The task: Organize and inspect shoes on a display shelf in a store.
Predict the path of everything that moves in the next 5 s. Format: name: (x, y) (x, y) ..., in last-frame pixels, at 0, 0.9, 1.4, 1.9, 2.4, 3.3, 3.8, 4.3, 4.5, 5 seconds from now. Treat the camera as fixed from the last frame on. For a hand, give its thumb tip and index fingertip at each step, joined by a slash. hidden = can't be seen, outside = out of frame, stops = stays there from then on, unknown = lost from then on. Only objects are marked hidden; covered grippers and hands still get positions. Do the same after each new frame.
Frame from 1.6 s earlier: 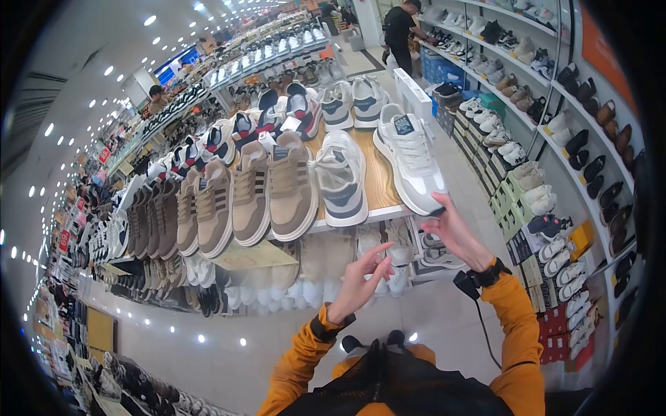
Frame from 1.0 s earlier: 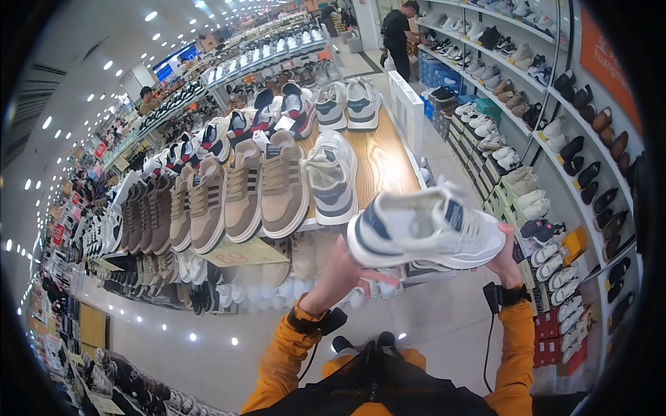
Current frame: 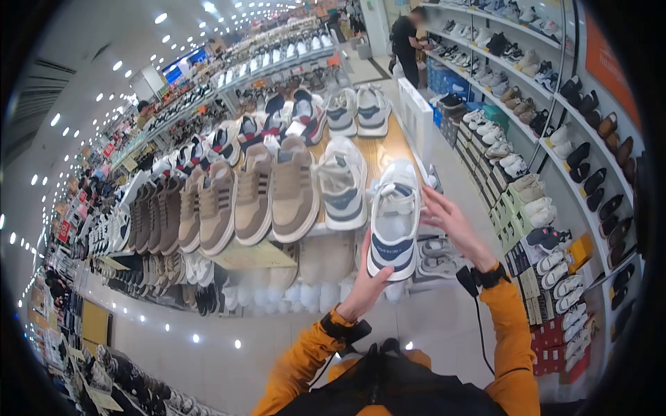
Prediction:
white sneaker with navy heel: (395, 218) (392, 181) stops
white sneaker with navy heel: (342, 183) (342, 183) (342, 183) (342, 183) (334, 193) (335, 265) (325, 265) (318, 230) (327, 221) (337, 198)
left hand: (394, 271)/(373, 235) (404, 220)/(371, 196) (398, 249)/(381, 221) (347, 291)/(353, 281) (298, 294)/(306, 284) (260, 227)/(303, 247) (281, 286)/(313, 250) (302, 270)/(296, 230) (320, 255)/(308, 222) (342, 227)/(322, 211)
right hand: (430, 208)/(425, 193) (412, 224)/(419, 198) (416, 227)/(420, 217) (360, 239)/(364, 211) (322, 207)/(343, 192) (368, 293)/(406, 263) (365, 233)/(375, 185) (371, 212)/(370, 181) (381, 208)/(384, 180) (393, 218)/(397, 185)

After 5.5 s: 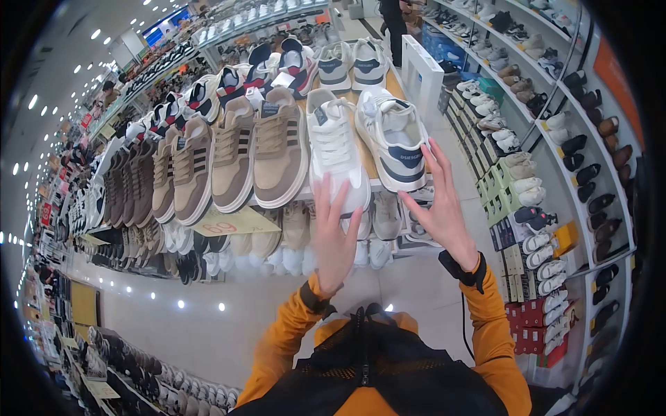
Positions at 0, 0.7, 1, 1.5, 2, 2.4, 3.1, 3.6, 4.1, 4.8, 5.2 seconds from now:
white sneaker with navy heel: (392, 137) (411, 146) (450, 188) (420, 235) (378, 181) (397, 165) (385, 130) stops
left hand: (357, 208)/(342, 178) (384, 205)/(378, 174) (381, 175)/(357, 143) (362, 252)/(371, 203) (351, 218)/(329, 189) (404, 219)/(383, 188) (408, 194)/(398, 151) (394, 226)/(383, 181) (311, 273)/(307, 250) (259, 286)/(261, 267) unknown
right hand: (407, 190)/(426, 142) (430, 170)/(455, 166) (500, 222)/(530, 213) (488, 237)/(510, 208) (426, 167)/(443, 134) (409, 168)/(416, 142) (417, 201)/(419, 165) (403, 202)/(408, 166) (381, 193)/(399, 163) (365, 218)/(396, 201) (369, 249)/(383, 244)

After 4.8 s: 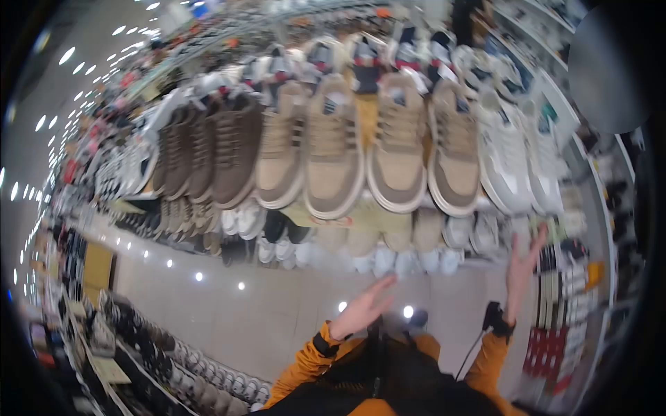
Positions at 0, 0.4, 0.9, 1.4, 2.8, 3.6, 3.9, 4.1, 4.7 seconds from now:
white sneaker with orange heel: (485, 233) (485, 233) (485, 233) (485, 233) (513, 265) (496, 228) (490, 224) (489, 219) (480, 216)
right hand: (506, 222)/(530, 208) (488, 250)/(495, 245) (509, 237)/(512, 230) (481, 227)/(473, 236) (538, 248)/(527, 252) (525, 223)/(507, 229) (527, 243)/(513, 248) (525, 250)/(513, 252) (501, 253)/(491, 253)

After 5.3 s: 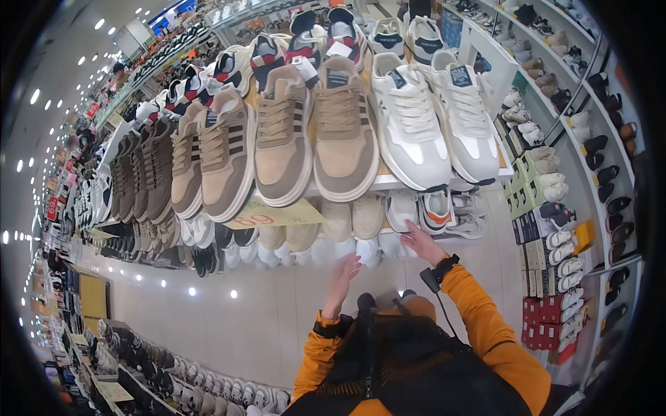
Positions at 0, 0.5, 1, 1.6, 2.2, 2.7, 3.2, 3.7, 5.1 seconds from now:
white sneaker with orange heel: (435, 210) (435, 210) (435, 210) (435, 210) (435, 210) (435, 210) (435, 210) (435, 210) (457, 223)
white sneaker with orange heel: (402, 211) (402, 205) (415, 221) (423, 219) (396, 253) (397, 230) (403, 212) (399, 208) (403, 218)
left hand: (351, 259)/(355, 251) (348, 251)/(353, 245) (372, 237)/(372, 229) (350, 225)/(347, 215) (360, 263)/(364, 255) (391, 247)/(384, 238) (404, 217)/(393, 208) (401, 223)/(392, 217) (394, 234)/(396, 230)
right hand: (407, 225)/(405, 223) (410, 206)/(417, 207) (428, 214)/(422, 213) (445, 222)/(434, 219) (433, 212)/(430, 219) (422, 212)/(423, 205) (450, 238)/(442, 239) (439, 222)/(430, 234) (468, 248)/(461, 249)

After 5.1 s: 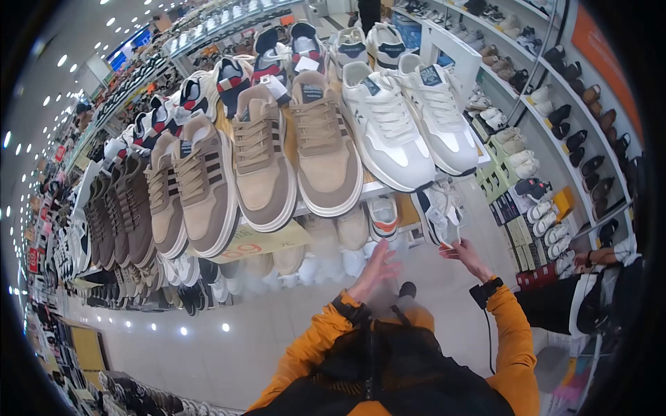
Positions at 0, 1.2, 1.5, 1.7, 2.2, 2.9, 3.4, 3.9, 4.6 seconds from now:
white sneaker with orange heel: (439, 214) (421, 236) (427, 215) (430, 211) (423, 209) (422, 204) stops
white sneaker with orange heel: (382, 216) (382, 216) (382, 216) (382, 216) (382, 216) (382, 216) (383, 213) (405, 220) (375, 267)
left hand: (381, 237)/(380, 233) (401, 265)/(402, 262) (418, 239)/(419, 234) (422, 225)/(425, 224) (420, 216)/(420, 216) (384, 266)/(385, 262) (342, 280)/(347, 274) (344, 264)/(348, 254) (359, 288)/(351, 272)
right hand: (454, 236)/(447, 238) (434, 191)/(428, 187) (438, 198)/(431, 185) (452, 216)/(444, 199) (459, 228)/(450, 216) (400, 218)/(397, 237) (394, 204)/(385, 216) (426, 238)/(420, 240) (410, 224)/(407, 217)

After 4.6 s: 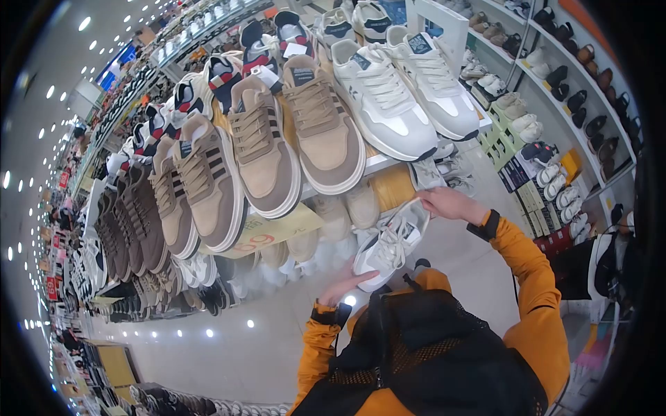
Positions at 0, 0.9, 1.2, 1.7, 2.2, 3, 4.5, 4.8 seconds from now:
white sneaker with orange heel: (391, 244) (407, 194) (405, 197) stops
left hand: (377, 267)/(368, 253) (412, 193)/(402, 193) (409, 201)/(405, 208) (409, 208)/(410, 222) (339, 280)/(347, 287) (312, 274)/(320, 278) (368, 211)/(361, 210) (372, 204)/(365, 207)
right hand: (422, 198)/(418, 192) (460, 216)/(454, 208) (453, 226)/(446, 220) (438, 237)/(432, 234) (366, 225)/(376, 223) (372, 205)/(378, 204) (415, 239)/(409, 232) (420, 246)/(414, 242)

